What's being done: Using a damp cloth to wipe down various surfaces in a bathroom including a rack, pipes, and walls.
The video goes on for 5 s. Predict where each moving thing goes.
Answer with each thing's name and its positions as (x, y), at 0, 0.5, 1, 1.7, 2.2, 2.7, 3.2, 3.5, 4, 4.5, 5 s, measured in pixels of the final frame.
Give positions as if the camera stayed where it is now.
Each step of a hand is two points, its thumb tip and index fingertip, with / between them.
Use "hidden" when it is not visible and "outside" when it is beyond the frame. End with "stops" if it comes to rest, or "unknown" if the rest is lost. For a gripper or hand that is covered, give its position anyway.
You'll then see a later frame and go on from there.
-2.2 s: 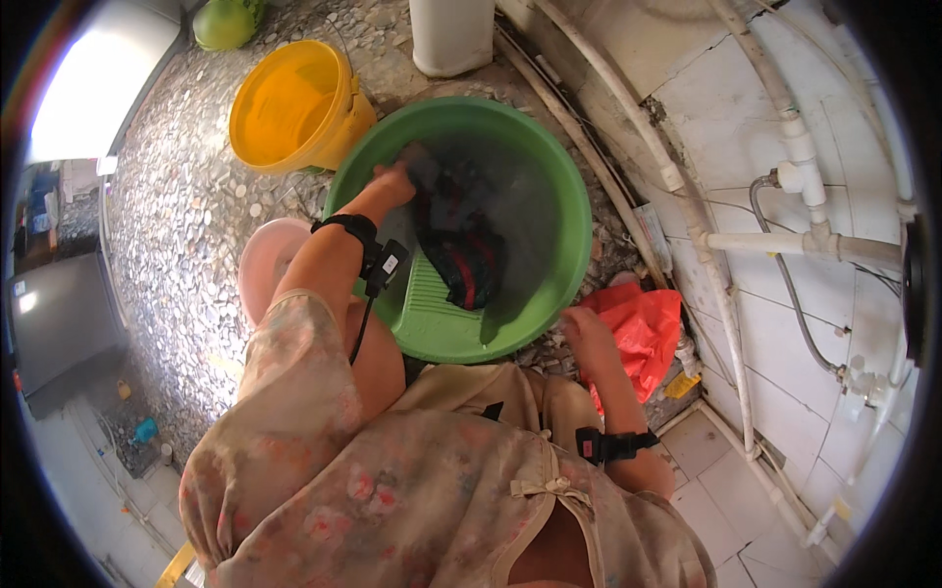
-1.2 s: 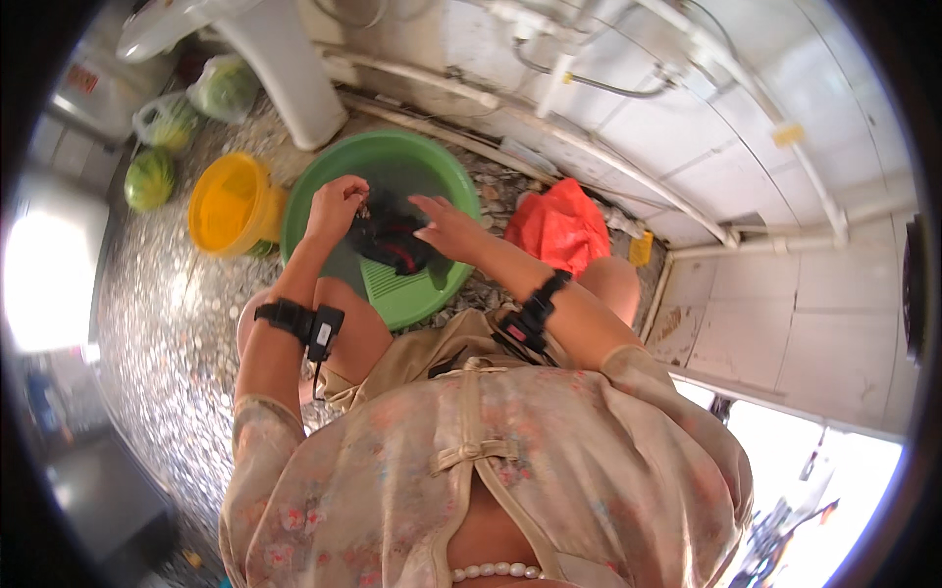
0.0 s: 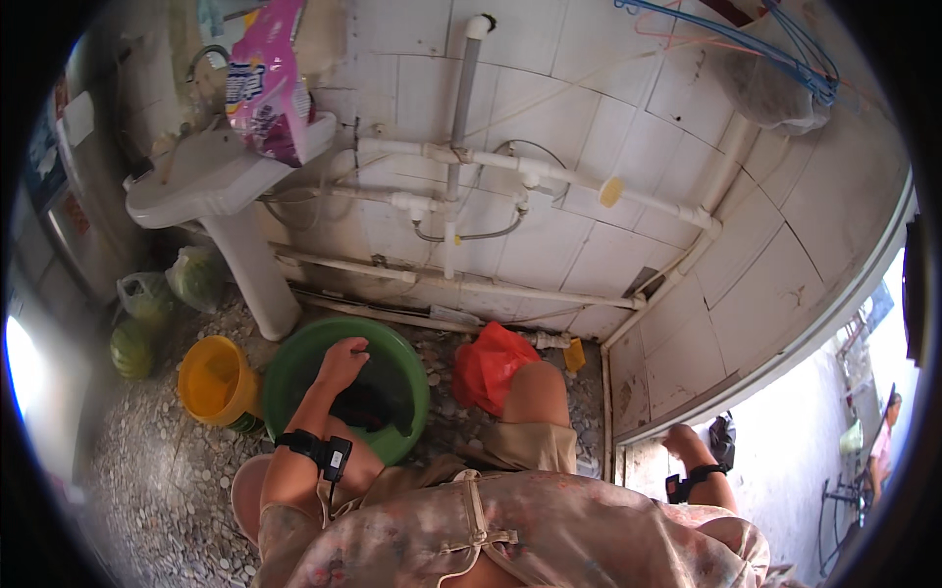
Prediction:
dark cloth with red stripes: (364, 404) (364, 404) (364, 404) (364, 404) (364, 404) (359, 406) (363, 388) (339, 354) (321, 360) (308, 364) (302, 354)
left hand: (361, 359)/(359, 344) (290, 391)/(285, 373) (278, 436)/(278, 445) (262, 292)/(279, 271) (272, 329)/(273, 319) (265, 352)/(269, 344) (288, 357)/(291, 357) (313, 375)/(325, 379) (296, 357)/(322, 345) (333, 363)/(325, 357) (340, 364)/(329, 352)
right hand: (662, 439)/(665, 436) (570, 353)/(567, 334) (553, 374)/(553, 346) (416, 248)/(392, 217) (329, 368)/(317, 356) (367, 425)/(354, 415) (353, 391)/(359, 382) (330, 360)/(334, 345) (314, 353)/(311, 338) (297, 362)/(298, 348) (293, 352)/(295, 341)

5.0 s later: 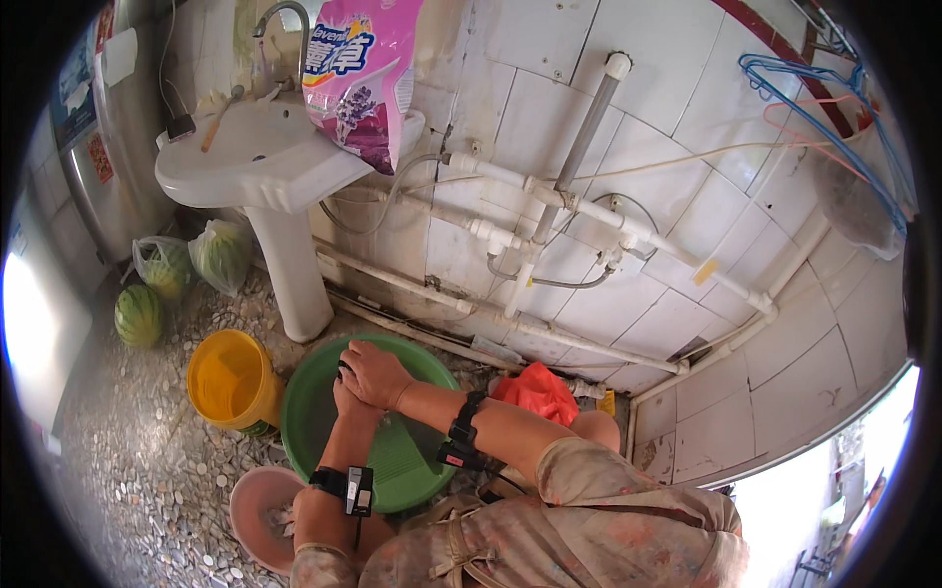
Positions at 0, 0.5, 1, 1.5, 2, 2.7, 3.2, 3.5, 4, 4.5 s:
dark cloth with red stripes: (346, 369) (370, 374) (349, 386) (365, 375) (379, 365) (431, 356) (505, 311) (664, 141) (672, 83) (627, 161)
left hand: (383, 384)/(372, 369) (343, 355)/(371, 343) (334, 354)/(361, 343) (333, 359)/(354, 351) (363, 356)/(374, 345) (405, 313)/(411, 308) (415, 346)/(424, 344) (382, 372)/(387, 367) (387, 372)/(389, 369) (441, 339)/(443, 332)
right hand: (344, 373)/(347, 361) (353, 359)/(355, 347) (342, 387)/(341, 373) (330, 363)/(338, 363) (381, 373)/(380, 344) (440, 375)/(433, 343) (530, 288)/(520, 260) (703, 128)/(702, 107) (663, 77)/(669, 57) (618, 172)/(608, 159)

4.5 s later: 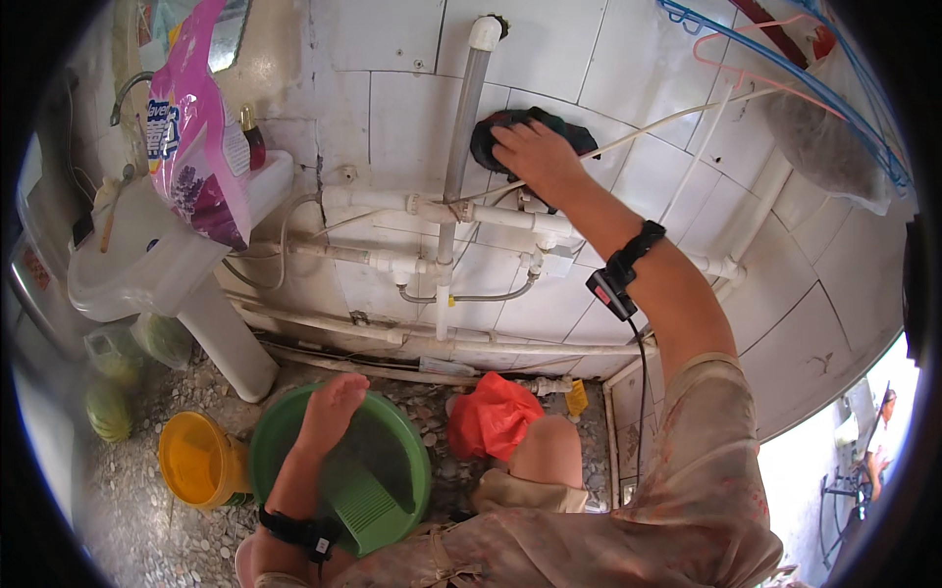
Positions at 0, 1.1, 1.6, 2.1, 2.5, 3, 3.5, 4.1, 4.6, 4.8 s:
dark cloth with red stripes: (527, 144) (575, 107) (541, 60) (448, 49) (418, 108) (421, 124) (410, 168) (423, 213) (507, 223) (503, 222)
left hand: (360, 395)/(363, 385) (384, 242)/(388, 192) (386, 241)/(391, 195) (392, 244)/(391, 213) (378, 207)/(386, 213) (376, 191)/(383, 200) (377, 199)/(381, 208) (369, 202)/(372, 205) (370, 196)/(374, 202) (369, 192)/(372, 198)
right hand: (517, 160)/(502, 147) (591, 100)/(583, 77) (563, 19)/outside (425, 29)/(424, 8) (414, 120)/(399, 105) (412, 124)/(401, 109) (413, 185)/(402, 179) (436, 245)/(428, 236) (503, 245)/(500, 240) (501, 240)/(498, 234)

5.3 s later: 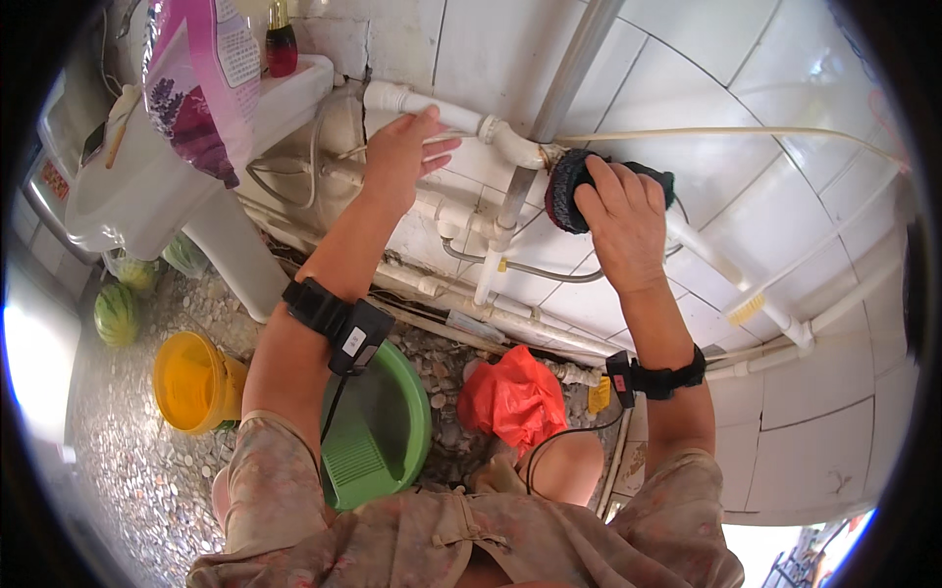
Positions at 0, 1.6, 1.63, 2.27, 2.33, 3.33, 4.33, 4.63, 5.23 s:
dark cloth with red stripes: (596, 188) (595, 76) (605, 61) (499, 65) (485, 23) outside (395, 249) (413, 163) (477, 148)
left hand: (427, 110)/(432, 120) (506, 127)/(528, 157) (506, 128)/(528, 161) (383, 283)/(399, 280) (374, 289)/(389, 286) (343, 313)/(359, 309) (373, 237)/(401, 226) (422, 158)/(396, 152) (492, 176)/(478, 148)
right hand: (586, 202)/(581, 190) (628, 91)/(633, 46) (629, 74)/(635, 28) (489, 48)/(468, 35) outside outside (428, 278)/(453, 225) (443, 321)/(446, 288) (467, 308)/(461, 287)

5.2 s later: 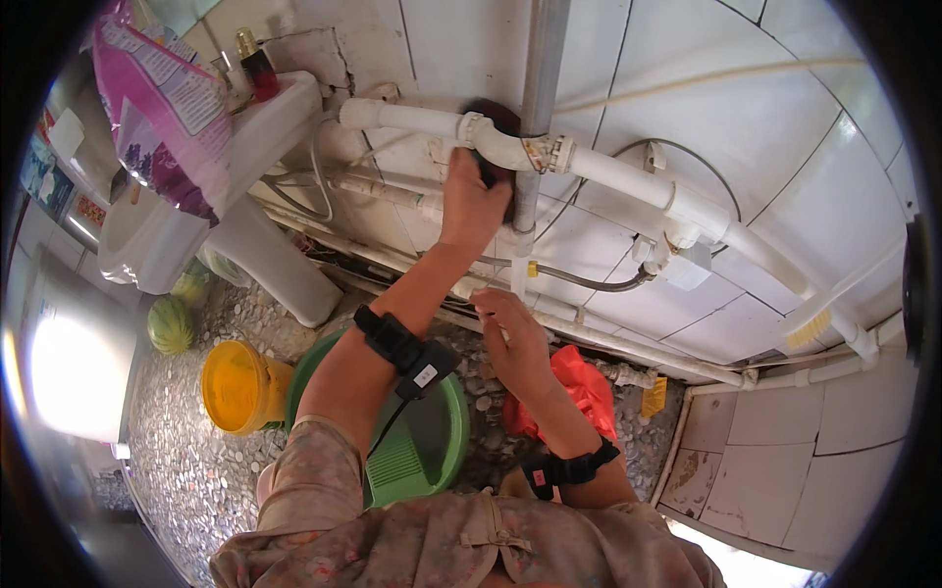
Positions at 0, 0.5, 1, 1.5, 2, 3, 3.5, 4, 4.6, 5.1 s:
dark cloth with red stripes: (490, 140) (429, 196) (460, 24) (449, 86) (475, 98) (462, 91) (355, 37) (387, 15) outside (664, 22)
left hand: (511, 170)/(491, 140) (413, 207)/(398, 183) (452, 46)/(439, 11) (423, 91)/(437, 78) (462, 98)/(474, 74) (425, 66)/(437, 53) (326, 25)/(322, 17) (363, 8)/outside unknown
right hand: (489, 321)/(480, 299) (522, 297)/(515, 280) (546, 260)/(525, 227) (539, 266)/(519, 251) (540, 267)/(525, 257) (547, 271)/(533, 263) (545, 277)/(533, 270) (528, 276)/(519, 268) (525, 288)/(515, 284) (550, 300)/(540, 292)

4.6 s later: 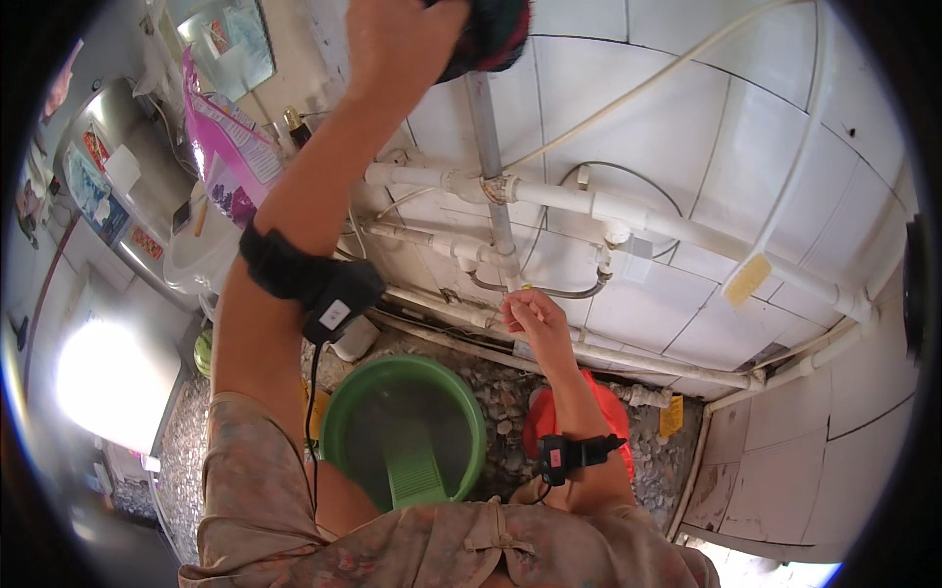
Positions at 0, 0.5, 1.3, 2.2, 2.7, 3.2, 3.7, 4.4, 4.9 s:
dark cloth with red stripes: (483, 32) (568, 71) (546, 302) (662, 141) (695, 134) (623, 153) (694, 39) (615, 129) (673, 118)
left hand: outside (539, 44)/(557, 27) (522, 290)/(526, 264) (451, 388)/(464, 376) (442, 384)/(454, 381) (449, 383)/(459, 379) (450, 382)/(460, 380) (445, 386)/(454, 384) (429, 393)/(442, 392)
right hand: (515, 302)/(507, 300) (534, 309)/(526, 304) (559, 317)/(562, 276) (670, 152)/(682, 111) (708, 142)/(714, 102) (640, 177)/(634, 135) (689, 35)/(729, 26) (619, 141)/(651, 113) (673, 110)/(712, 113)

